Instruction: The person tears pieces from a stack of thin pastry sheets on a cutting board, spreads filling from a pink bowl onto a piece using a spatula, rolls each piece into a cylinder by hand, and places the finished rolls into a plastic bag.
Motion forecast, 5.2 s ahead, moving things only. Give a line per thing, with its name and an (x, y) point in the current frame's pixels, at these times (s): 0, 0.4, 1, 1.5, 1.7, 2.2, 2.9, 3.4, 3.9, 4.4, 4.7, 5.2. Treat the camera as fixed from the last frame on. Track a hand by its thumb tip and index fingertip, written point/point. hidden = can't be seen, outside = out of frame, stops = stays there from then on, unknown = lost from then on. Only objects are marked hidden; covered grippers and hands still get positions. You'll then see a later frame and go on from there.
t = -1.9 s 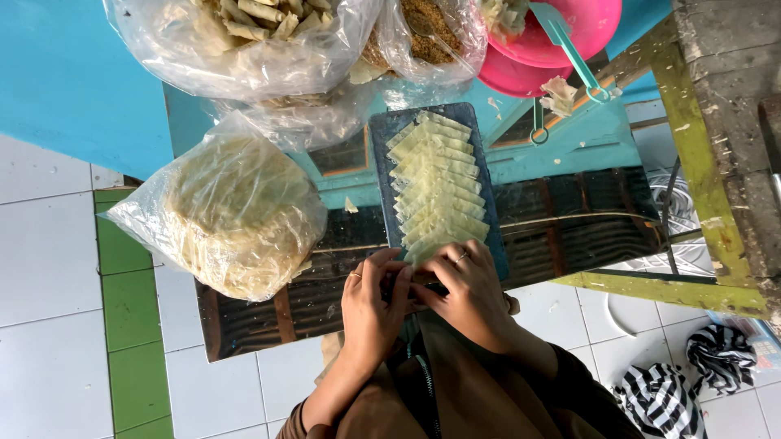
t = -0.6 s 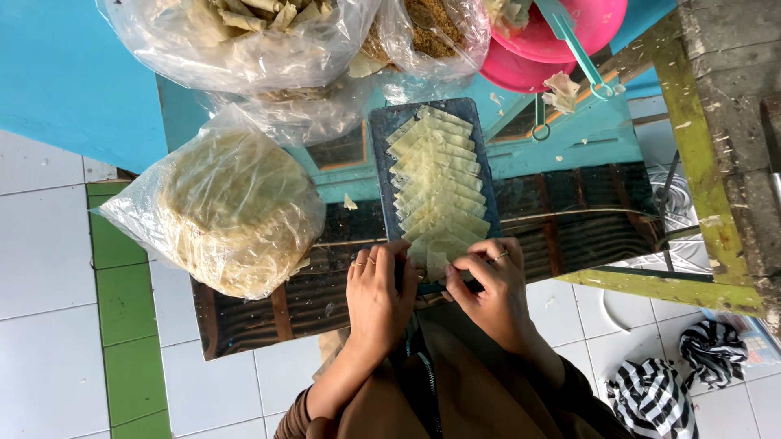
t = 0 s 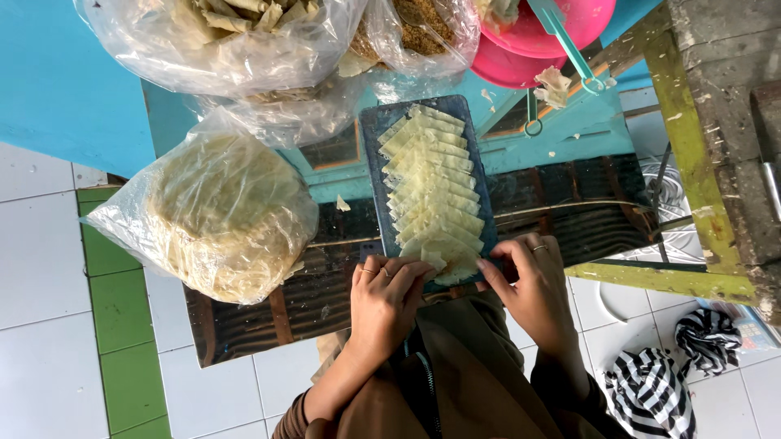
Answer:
thin pastry wrapper: (444, 260) (444, 258) (438, 257) (433, 255) (435, 255) (437, 256) (435, 250) (435, 249) (433, 250) (431, 252) stops
left hand: (420, 275)/(427, 266) (422, 276)/(425, 267) (423, 275)/(425, 267) (420, 277)/(423, 266) (414, 283)/(428, 263) (420, 275)/(427, 263) (425, 270)/(427, 259) (425, 262)/(423, 259) (422, 273)/(426, 256) (424, 260)/(413, 255) (420, 260)/(418, 257) (416, 265)/(419, 253)
right hand: (479, 266)/(494, 258) (475, 262)/(485, 258) (470, 263)/(478, 255) (447, 266)/(447, 255) (455, 269)/(448, 259) (462, 289)/(452, 273) (455, 259)/(454, 248) (456, 277)/(443, 263) (447, 270)/(444, 256) (445, 260)/(450, 253) (452, 268)/(439, 258) (447, 271)/(438, 253)

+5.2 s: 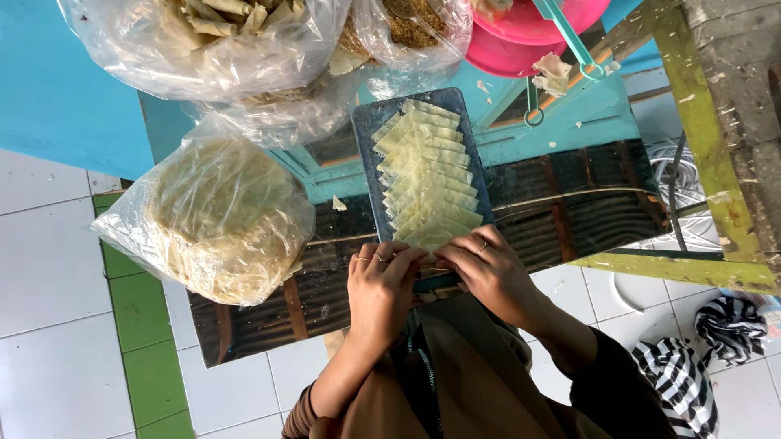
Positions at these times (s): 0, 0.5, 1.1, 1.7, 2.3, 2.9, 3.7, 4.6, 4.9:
clear plastic spoon: hidden hidden hidden hidden hidden (431, 22) (423, 17) (441, 13) (444, 10)
thin pastry wrapper: (430, 252) (429, 251) (430, 249) (428, 240) (426, 232) (476, 156) hidden hidden hidden
left hand: (417, 262)/(420, 250) (417, 263)/(422, 249) (420, 263)/(421, 249) (419, 249)/(417, 239) (423, 247)/(404, 230) (417, 244)/(403, 237) (429, 244)/(414, 235) (425, 244)/(411, 227) (425, 242)/(411, 225)
right hand: (449, 267)/(439, 250) (445, 261)/(439, 248) (445, 258)/(439, 245) (448, 247)/(443, 236) (463, 253)/(443, 228) (494, 155)/(485, 143) (452, 32)/(458, 27) (460, 7)/(460, 1) (459, 4)/outside

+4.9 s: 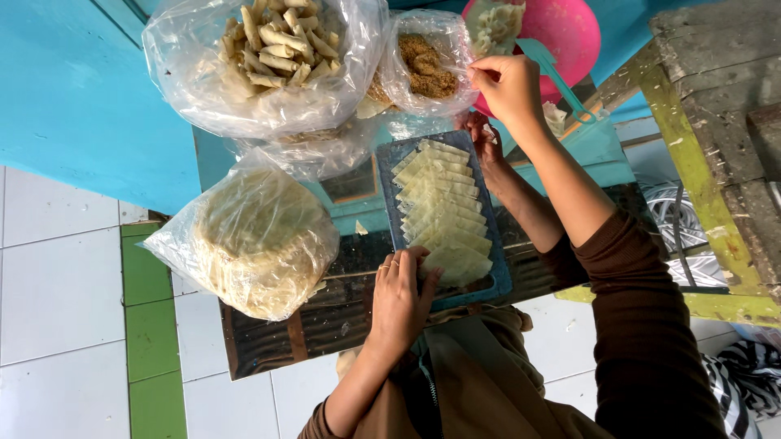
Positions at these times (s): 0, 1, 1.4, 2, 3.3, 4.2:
clear plastic spoon: (454, 69) (478, 269) (478, 277) (482, 254) (462, 100) (462, 100)
left hand: (438, 270)/(425, 254) (452, 289)/(422, 252) (452, 285)/(421, 250) (453, 286)/(422, 251) (446, 300)/(431, 267) (437, 281)/(431, 271)
right hand: (467, 65)/(468, 60) (520, 279)/(511, 266) (514, 284)/(514, 272) (523, 264)/(526, 253) (478, 283)/(489, 268) (459, 302)/(457, 263)

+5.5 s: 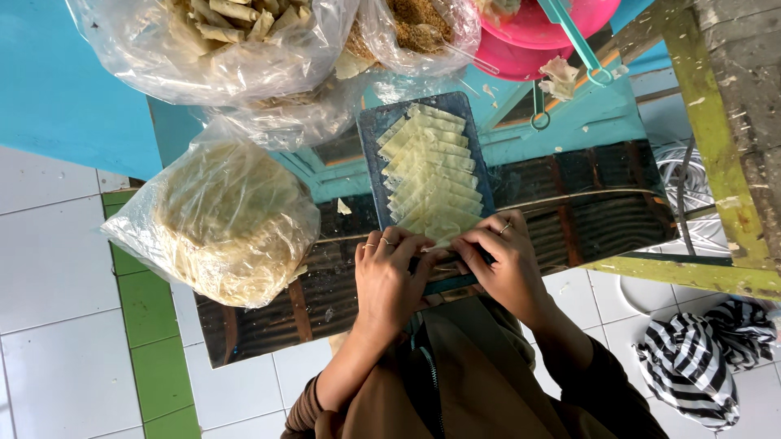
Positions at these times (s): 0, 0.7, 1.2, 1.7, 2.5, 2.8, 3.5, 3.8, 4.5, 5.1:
clear plastic spoon: (461, 51) (461, 51) (461, 51) (461, 51) (461, 51) (456, 46) (445, 37) (440, 32) (473, 182) (472, 233)
thin pastry wrapper: (442, 240) (439, 242) (441, 241) (443, 239) (476, 176) hidden hidden hidden hidden hidden
left hand: (438, 254)/(426, 244) (426, 251)/(426, 239) (429, 247)/(428, 239) (434, 244)/(426, 237) (414, 240)/(407, 234) (418, 240)/(413, 234) (423, 246)/(418, 232) (420, 246)/(415, 229) (418, 247)/(412, 226) (422, 247)/(410, 217)
right hand: (457, 243)/(460, 240) (458, 247)/(452, 235) (458, 252)/(454, 239) (465, 239)/(461, 231) (503, 183)/(489, 160) (369, 5)/outside (466, 42)/(463, 34) (453, 34)/(448, 26) (510, 190)/(500, 173) (505, 244)/(497, 231)

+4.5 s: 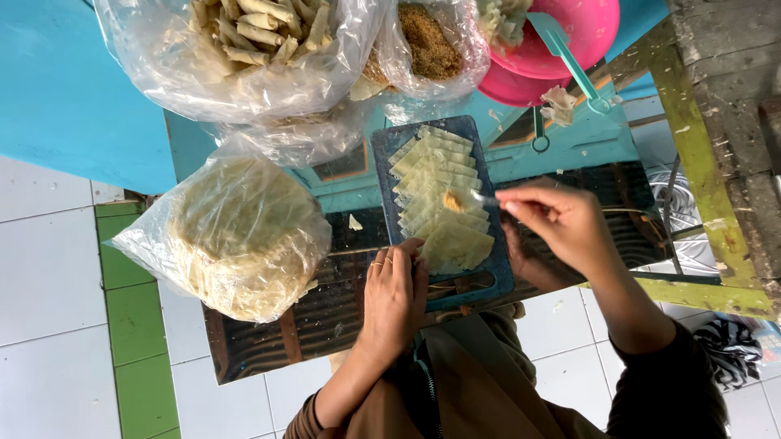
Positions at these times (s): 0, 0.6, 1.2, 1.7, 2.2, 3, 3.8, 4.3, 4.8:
clear plastic spoon: (476, 200) (475, 249) (470, 258) (473, 262) (493, 230) (452, 72) stops
left hand: (423, 263)/(417, 242) (426, 263)/(415, 233) (441, 271)/(416, 234) (440, 271)/(417, 234) (428, 268)/(416, 236) (436, 277)/(439, 263) (433, 281)/(442, 264) stops
right hand: (512, 208)/(502, 192) (507, 261)/(500, 248) (489, 292)/(490, 265) (490, 291)/(491, 269) (522, 244)/(521, 236) (482, 257)/(498, 242) (462, 266)/(462, 250) (463, 266)/(461, 250) (464, 271)/(453, 250)

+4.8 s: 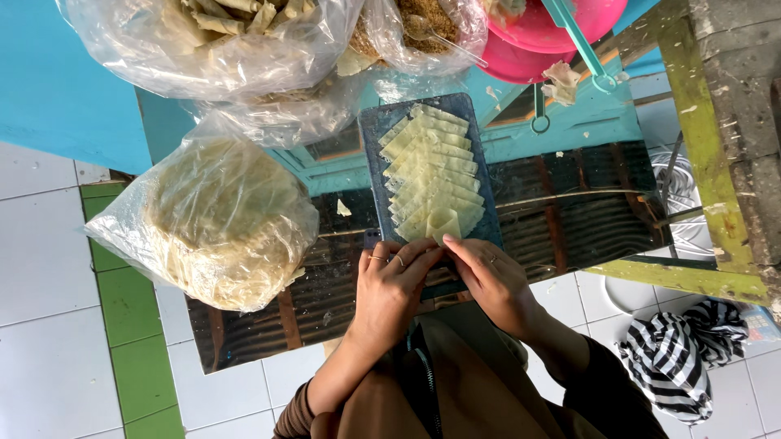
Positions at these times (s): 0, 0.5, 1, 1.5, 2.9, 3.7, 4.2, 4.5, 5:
left hand: (425, 270)/(439, 248) (420, 263)/(432, 237) (426, 264)/(426, 240) (424, 241)/(420, 228) (425, 241)/(437, 223) (428, 247)/(437, 231) (437, 243)/(443, 229) (437, 246)/(437, 233) (431, 227)/(417, 226)
right hand: (458, 256)/(447, 235) (454, 270)/(452, 227) (445, 246)/(442, 221) (449, 248)/(435, 224) (461, 222)/(451, 212) (460, 239)/(453, 227) (464, 236)/(452, 220) (466, 230)/(462, 221) (454, 231)/(455, 219)

